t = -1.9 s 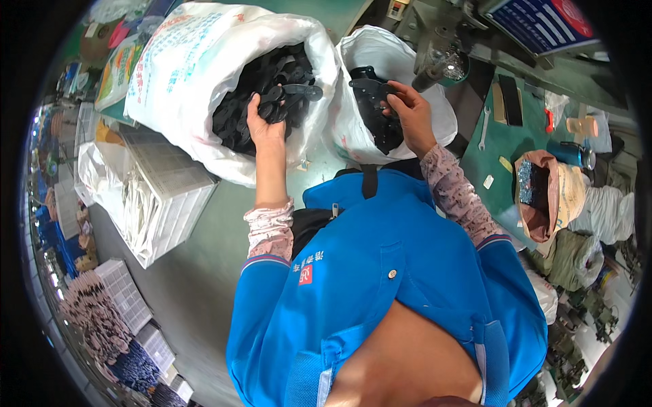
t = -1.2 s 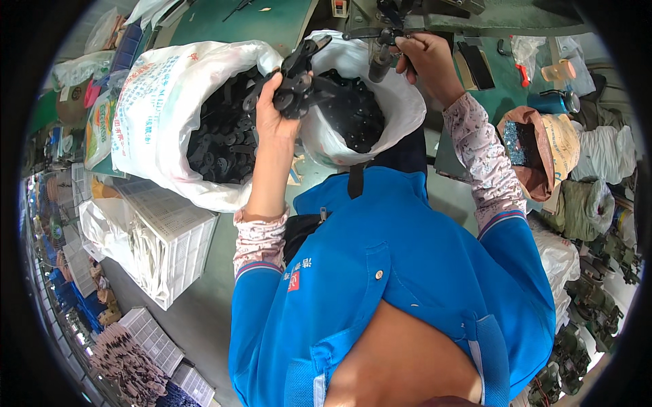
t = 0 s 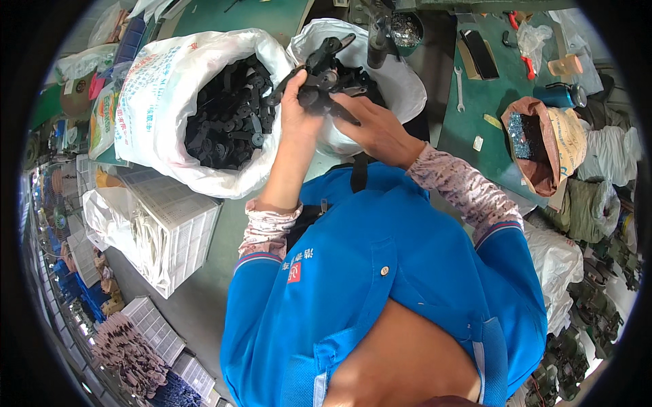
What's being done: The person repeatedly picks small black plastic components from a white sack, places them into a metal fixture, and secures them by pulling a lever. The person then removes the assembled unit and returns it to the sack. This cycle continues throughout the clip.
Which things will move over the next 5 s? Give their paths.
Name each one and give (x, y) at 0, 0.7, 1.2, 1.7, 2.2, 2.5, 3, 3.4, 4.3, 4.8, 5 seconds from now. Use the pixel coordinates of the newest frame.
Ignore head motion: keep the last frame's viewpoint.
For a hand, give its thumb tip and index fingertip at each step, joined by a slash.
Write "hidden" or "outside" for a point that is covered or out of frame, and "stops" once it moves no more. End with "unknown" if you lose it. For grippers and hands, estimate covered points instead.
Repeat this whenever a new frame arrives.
handful of black plastic parts: (316, 77) (313, 69) (312, 71) (315, 74) (332, 87) (332, 83) (325, 93) (322, 90) (325, 82) (334, 87) (328, 86)
black plastic hinged piece: (342, 112) (348, 115) (393, 40) (381, 32) (373, 32) (373, 32) (373, 32) hidden hidden hidden hidden
black plastic hinged piece: hidden hidden hidden hidden hidden (393, 75) (393, 86) (383, 80) (378, 30) (371, 34) (371, 34)
left hand: (303, 72)/(310, 66) (296, 70)/(303, 63) (303, 72)/(305, 58) (313, 75)/(313, 56) (335, 90)/(341, 69) (332, 88)/(340, 68) (319, 93)/(328, 70) (320, 88)/(328, 66) (332, 87)/(337, 68) (343, 83)/(346, 72) (326, 72)/(333, 68)
right hand: (352, 130)/(343, 119) (360, 117)/(348, 103) (398, 45)/(398, 32) (394, 26)/(389, 27) (385, 57)/(381, 82) (396, 57)/(383, 86) (405, 84)/(392, 84) (395, 82)/(382, 82) (396, 39)/(387, 36) (377, 100)/(377, 85) (394, 104)/(390, 85)

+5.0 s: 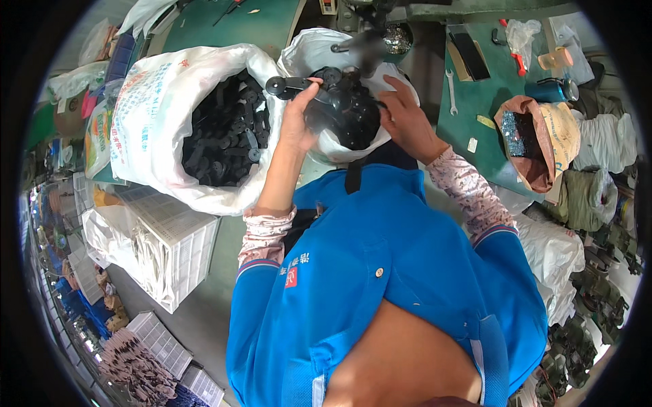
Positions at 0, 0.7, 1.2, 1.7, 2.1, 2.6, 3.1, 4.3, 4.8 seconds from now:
handful of black plastic parts: (318, 100) (325, 113) (333, 113) (340, 108) (336, 111) (327, 111) (334, 109) (342, 116) (340, 109)
black plastic hinged piece: hidden (365, 100) (367, 34) (363, 41) (363, 41) (363, 41) hidden hidden hidden
black plastic hinged piece: hidden hidden hidden hidden (383, 74) (371, 102) (368, 35) (365, 44) hidden
black plastic hinged piece: hidden hidden hidden hidden hidden hidden hidden (361, 98) (363, 36)
left hand: (315, 86)/(322, 81) (320, 94)/(332, 97) (348, 113)/(350, 108) (359, 118)/(361, 111) (346, 106)/(351, 99) (322, 102)/(332, 90) (335, 106)/(340, 84) (356, 114)/(354, 102) (339, 100)/(342, 92)
right hand: (385, 112)/(380, 95) (374, 127)/(359, 110) (384, 31)/(375, 37) (368, 67)/(365, 61) (386, 80)/(377, 71) (381, 104)/(370, 89) (387, 36)/(379, 36) (368, 95)/(365, 92) (384, 39)/(377, 38)

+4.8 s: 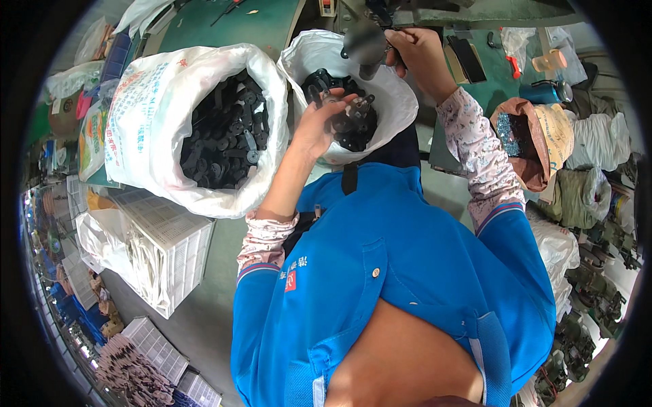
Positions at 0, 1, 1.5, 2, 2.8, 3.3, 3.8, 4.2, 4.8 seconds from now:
handful of black plastic parts: (341, 110) (346, 122) (329, 114) (339, 109) (349, 110) (349, 119) (339, 115) (331, 121) hidden
black plastic hinged piece: hidden (383, 124) (371, 78) (358, 35) (368, 31) (372, 52) (372, 52) (372, 52) hidden
black plastic hinged piece: hidden hidden hidden hidden hidden hidden (409, 72) (398, 49) (373, 47)
left hand: (341, 102)/(344, 93) (350, 114)/(352, 106) (331, 103)/(329, 95) (335, 102)/(336, 93) (341, 99)/(346, 99) (349, 102)/(358, 102) (346, 94)/(356, 94) (338, 104)/(337, 95) (357, 112)/(359, 108)
right hand: (388, 42)/(380, 41) (381, 130)/(371, 103) (395, 75)/(389, 62) (385, 35)/(384, 43) (382, 38)/(381, 46) (373, 126)/(360, 105) (418, 79)/(413, 64) (412, 53)/(403, 37) (379, 80)/(373, 76)

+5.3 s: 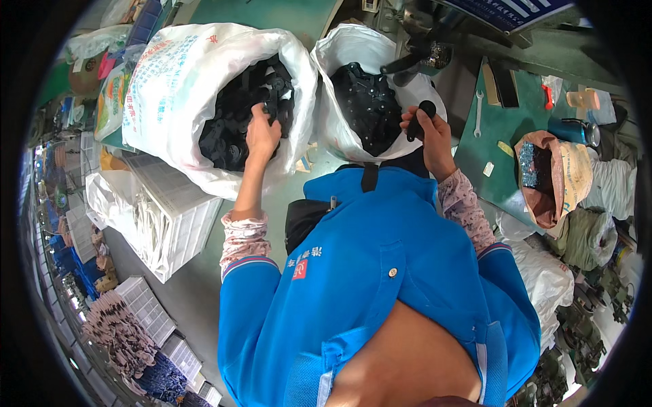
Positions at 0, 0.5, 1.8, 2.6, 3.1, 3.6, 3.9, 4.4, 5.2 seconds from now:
handful of black plastic parts: hidden hidden (260, 119) (306, 105) (341, 112) (341, 100) (347, 97) (356, 93) (353, 101)
black plastic hinged piece: (421, 116) (404, 128) (399, 131) (374, 120) (399, 84) (409, 53) (408, 60) (408, 60) hidden
black plastic hinged piece: hidden hidden hidden hidden hidden hidden hidden (389, 143) (385, 115)
left hand: (281, 121)/(265, 105) (292, 116)/(265, 95) (240, 108)/(239, 101) (302, 101)/(304, 83) (349, 117)/(355, 96) (341, 94)/(344, 76) (351, 93)/(352, 75) (358, 86)/(359, 69) (357, 88)/(355, 74)
right hand: (420, 112)/(408, 110) (404, 123)/(392, 122) (404, 120)/(389, 115) (380, 110)/(367, 104) (415, 79)/(406, 69) (426, 49)/(419, 54) (387, 108)/(382, 103) (388, 128)/(378, 113) (390, 127)/(384, 110)

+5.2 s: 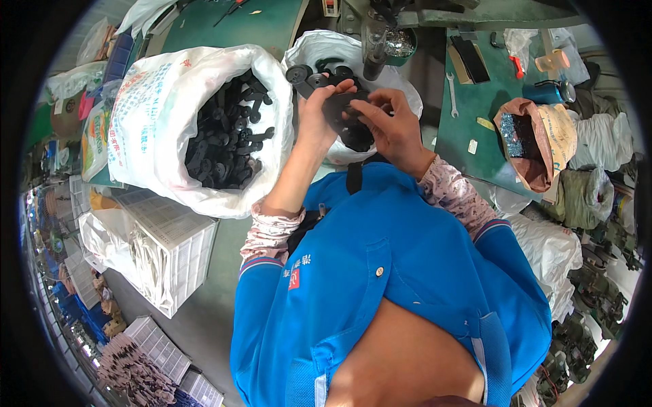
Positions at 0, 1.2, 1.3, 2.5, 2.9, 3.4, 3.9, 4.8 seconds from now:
handful of black plastic parts: (328, 102) (315, 94) (315, 94) (325, 98) (321, 96) (303, 89) (315, 87) (312, 100)
black plastic hinged piece: (361, 108) (375, 44) (375, 43) hidden hidden hidden hidden hidden
black plastic hinged piece: hidden hidden hidden (373, 112) (370, 111) (393, 68) (373, 35) (368, 44)
left hand: (330, 88)/(326, 76) (309, 78)/(306, 69) (308, 78)/(305, 69) (325, 91)/(326, 77) (321, 88)/(319, 76) (306, 83)/(307, 72) (318, 79)/(323, 74) (311, 85)/(317, 81)
right hand: (368, 120)/(359, 102) (389, 47)/(382, 46) (389, 50)/(382, 48) (379, 107)/(370, 94) (375, 105)/(366, 92) (398, 68)/(391, 53) (387, 38)/(379, 42) (381, 109)/(372, 95)

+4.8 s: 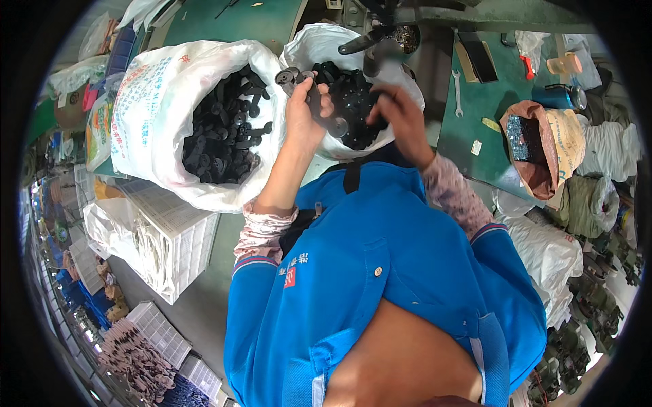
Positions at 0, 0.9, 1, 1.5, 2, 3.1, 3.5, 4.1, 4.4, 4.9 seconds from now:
handful of black plastic parts: (311, 95) (330, 84) (331, 82) (359, 122) (369, 133) hidden hidden hidden hidden hidden
black plastic hinged piece: hidden hidden hidden (384, 83) (369, 93) (380, 42) (380, 42) hidden hidden hidden
black plastic hinged piece: hidden hidden hidden hidden hidden (378, 95) (407, 119) (400, 127) (395, 123) (390, 127)
left hand: (310, 79)/(317, 75) (338, 83)/(350, 81) (337, 85)/(354, 84) (357, 97)/(375, 121) (372, 109)/(388, 130) (318, 107)/(314, 86) (256, 86)/(246, 71) (256, 103)/(264, 71) (263, 114)/(267, 78) (264, 114)/(274, 93)
right hand: (381, 107)/(372, 91) (387, 37)/(378, 36) (388, 41)/(379, 38) (391, 75)/(379, 71) (381, 89)/(370, 76) (383, 96)/(372, 94) (413, 115)/(404, 112) (408, 121)/(399, 121) (401, 117)/(392, 117) (395, 120)/(387, 119)

